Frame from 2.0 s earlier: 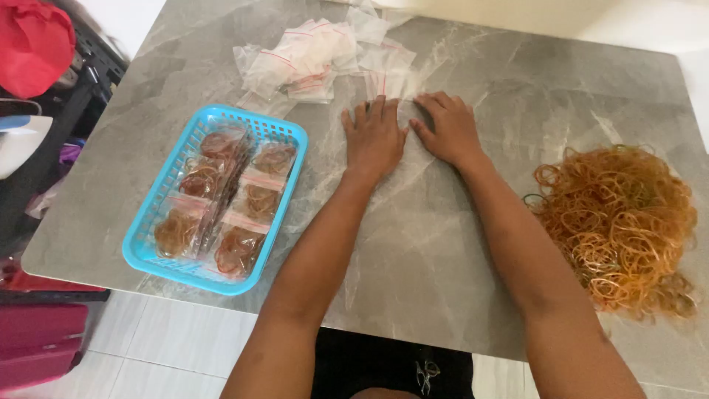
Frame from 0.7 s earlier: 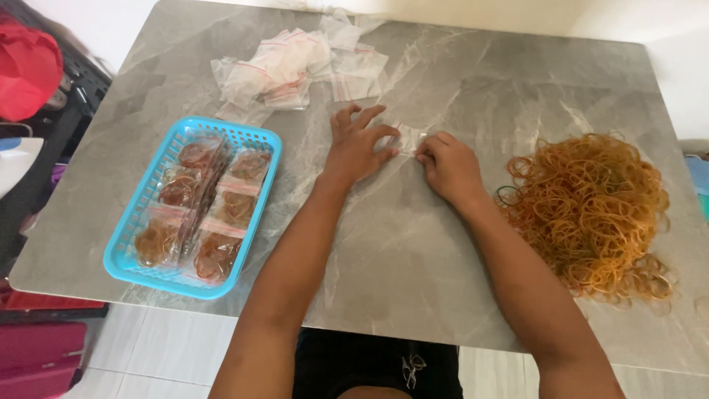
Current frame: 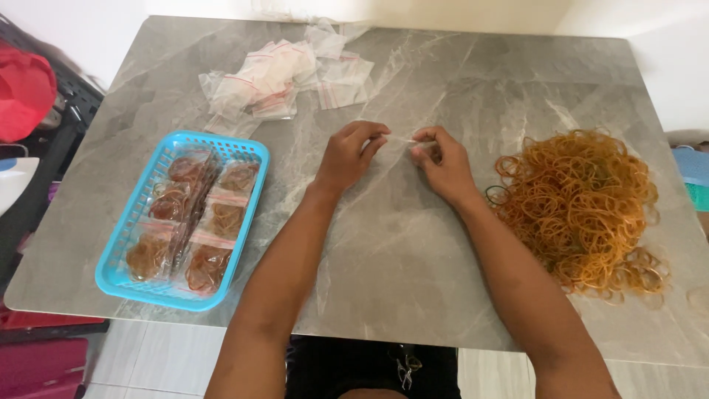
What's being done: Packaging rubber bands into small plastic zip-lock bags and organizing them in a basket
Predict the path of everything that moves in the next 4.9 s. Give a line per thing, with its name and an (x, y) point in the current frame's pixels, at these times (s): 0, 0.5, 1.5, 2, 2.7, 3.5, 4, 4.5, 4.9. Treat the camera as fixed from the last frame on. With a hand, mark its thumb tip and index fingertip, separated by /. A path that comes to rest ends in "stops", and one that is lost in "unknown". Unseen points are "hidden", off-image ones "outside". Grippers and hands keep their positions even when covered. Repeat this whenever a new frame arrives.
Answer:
small clear zip-lock bag: (400, 141) (402, 145) (400, 156) (398, 157) (398, 156) (398, 154) (397, 159) (403, 148) (402, 145)
left hand: (386, 137)/(389, 132) (387, 144)/(388, 122) (402, 160)/(401, 145) (404, 174)/(402, 135) (397, 158)/(391, 152) (402, 167)/(393, 151) (394, 164)/(404, 142) (399, 161)/(398, 135) (391, 145)/(388, 139)
right hand: (415, 149)/(417, 138) (417, 150)/(424, 128) (406, 157)/(412, 156) (413, 153)/(417, 148) (405, 160)/(410, 132) (406, 164)/(404, 167) (405, 164)/(402, 166) (418, 154)/(417, 135) (424, 154)/(419, 149)

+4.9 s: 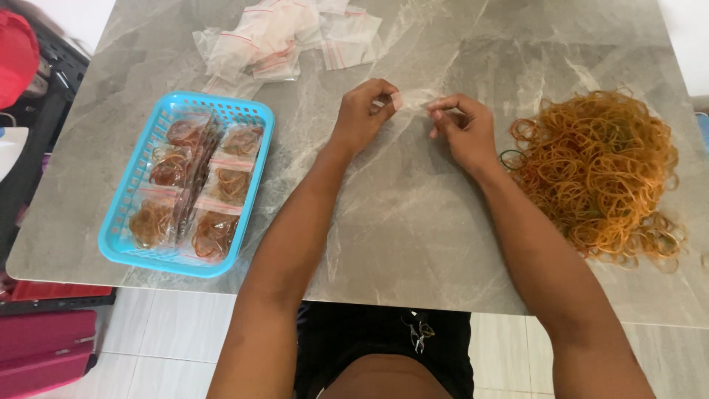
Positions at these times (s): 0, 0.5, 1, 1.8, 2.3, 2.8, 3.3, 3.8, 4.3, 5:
small clear zip-lock bag: (413, 101) (412, 99) (411, 105) (412, 101) (415, 102) (413, 103) (403, 104) (421, 100) (418, 110) (427, 110)
left hand: (401, 103)/(398, 97) (392, 89)/(388, 88) (398, 102)/(395, 97) (394, 92)/(391, 89) (393, 94)/(391, 92) (392, 86)/(390, 89) (388, 86)/(384, 87) (427, 110)/(423, 75) (423, 108)/(427, 90) (437, 122)/(431, 95)
right hand: (437, 111)/(432, 105) (431, 116)/(423, 96) (423, 118)/(422, 110) (437, 106)/(433, 84) (434, 110)/(432, 103) (434, 110)/(431, 102) (431, 113)/(423, 98) (432, 108)/(424, 91) (421, 115)/(418, 100) (454, 97)/(442, 94)

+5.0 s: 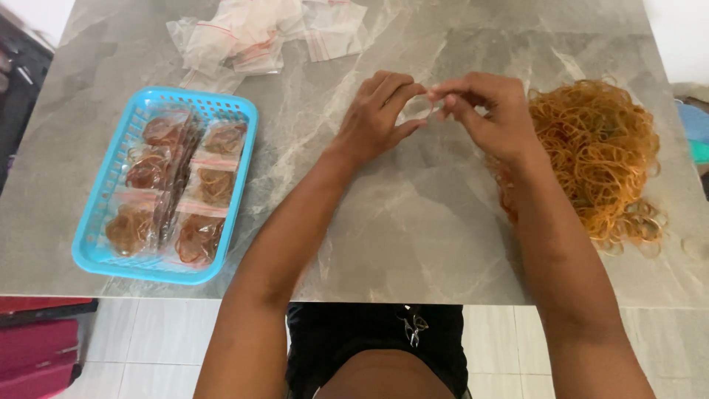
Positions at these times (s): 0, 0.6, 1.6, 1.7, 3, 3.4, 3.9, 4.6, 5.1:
small clear zip-lock bag: (420, 107) (452, 111) (470, 108) (463, 100) (417, 74) (462, 99) (469, 107) (461, 107) (467, 116)
pile of orange rubber bands: (587, 158) (587, 158) (579, 121) (562, 114) (473, 56) (496, 52) (482, 65) (491, 67) (491, 67)
left hand: (430, 121)/(423, 92) (459, 128)/(454, 93) (479, 129)/(471, 85) (473, 120)/(462, 79) (427, 86)/(414, 54) (468, 115)/(460, 77) (475, 124)/(467, 85) (467, 122)/(461, 84) (475, 137)/(468, 92)
right hand: (448, 94)/(435, 91) (561, 54)/(559, 36) (527, 188)/(573, 106) (513, 169)/(548, 96) (464, 74)/(484, 4) (603, 116)/(661, 80) (524, 112)/(556, 63) (569, 91)/(569, 50) (560, 205)/(556, 159)

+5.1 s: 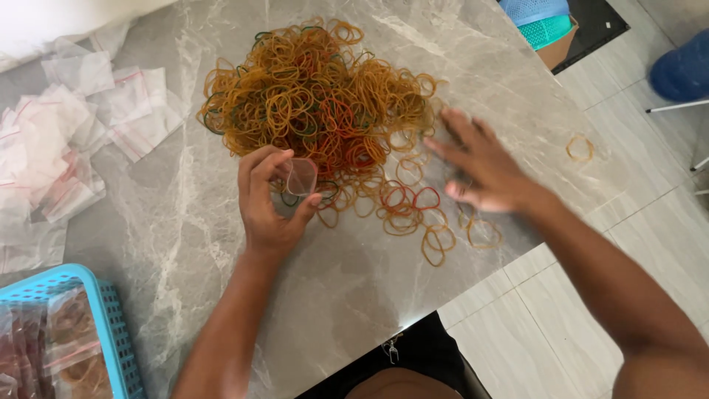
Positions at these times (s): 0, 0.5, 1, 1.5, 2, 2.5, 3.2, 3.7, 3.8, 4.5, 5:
small clear zip-lock bag: (300, 176) (302, 180) (297, 178) (299, 178) (302, 180) (298, 176) (232, 169) (194, 148) stops
pile of orange rubber bands: (310, 102) (314, 107) (312, 121) stops
single yellow rubber band: (579, 147) (579, 147) (579, 147) (579, 147) (579, 147) (480, 150) (218, 155) (171, 148) (176, 147) (185, 151) (185, 153)
left hand: (320, 193)/(288, 150) (320, 194)/(289, 154) (316, 192)/(283, 152) (318, 194)/(285, 154) (321, 196)/(290, 155) (314, 189)/(287, 154) (255, 180)/(212, 150) (216, 152)/(170, 133) (215, 152)/(167, 133) (216, 151)/(168, 133) (222, 150)/(164, 129)
right hand: (443, 196)/(423, 144) (350, 240)/(333, 198) (433, 152)/(424, 139) (394, 177)/(401, 129) (459, 157)/(453, 143) (558, 161)/(546, 146) (221, 137)/(227, 140) (193, 125)/(179, 132) (197, 123)/(186, 131) (236, 126)/(222, 123) (255, 142)/(257, 137)

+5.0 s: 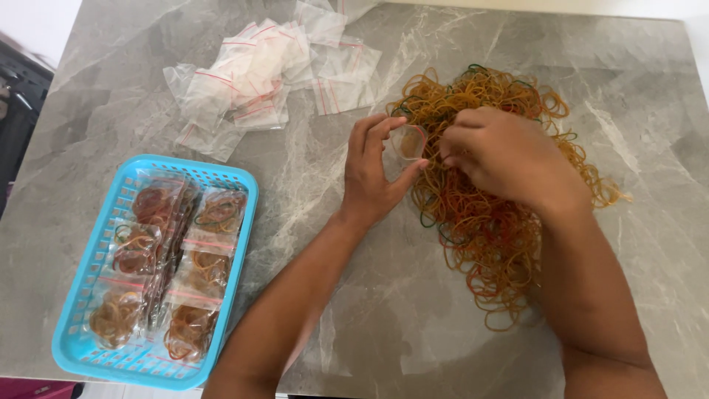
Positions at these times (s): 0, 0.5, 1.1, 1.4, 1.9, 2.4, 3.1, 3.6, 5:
single yellow rubber band: hidden hidden hidden hidden (436, 148) (423, 131) (413, 143) hidden hidden
right hand: (451, 162)/(456, 159) (446, 132)/(453, 129) (440, 133)/(438, 126) (440, 175)/(440, 157) (447, 152)/(449, 145) (442, 124)/(443, 125) (435, 129)/(433, 129) (430, 140)/(428, 137) (459, 135)/(461, 128)

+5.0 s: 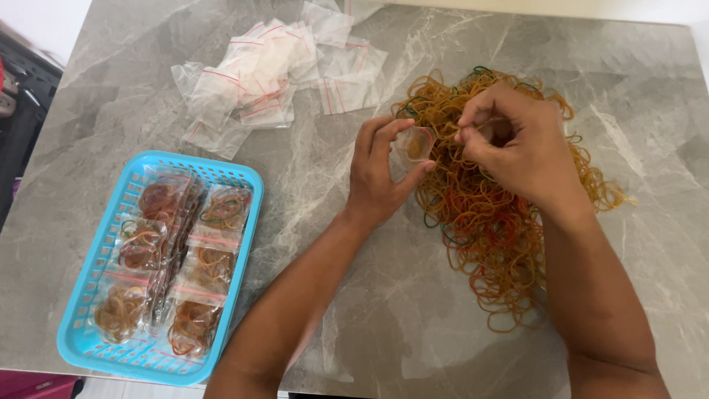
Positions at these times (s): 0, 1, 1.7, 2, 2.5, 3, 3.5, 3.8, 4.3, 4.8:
single yellow rubber band: hidden hidden hidden hidden hidden hidden (448, 136) (446, 132) (421, 148) (415, 154)
right hand: (463, 135)/(466, 128) (451, 139)/(445, 130) (455, 126)/(461, 128) (441, 131)/(448, 130) (434, 136)/(438, 124) (449, 158)/(446, 143) (463, 133)/(460, 122) (459, 120)/(461, 119) (437, 134)/(434, 140) (434, 156)/(434, 162)

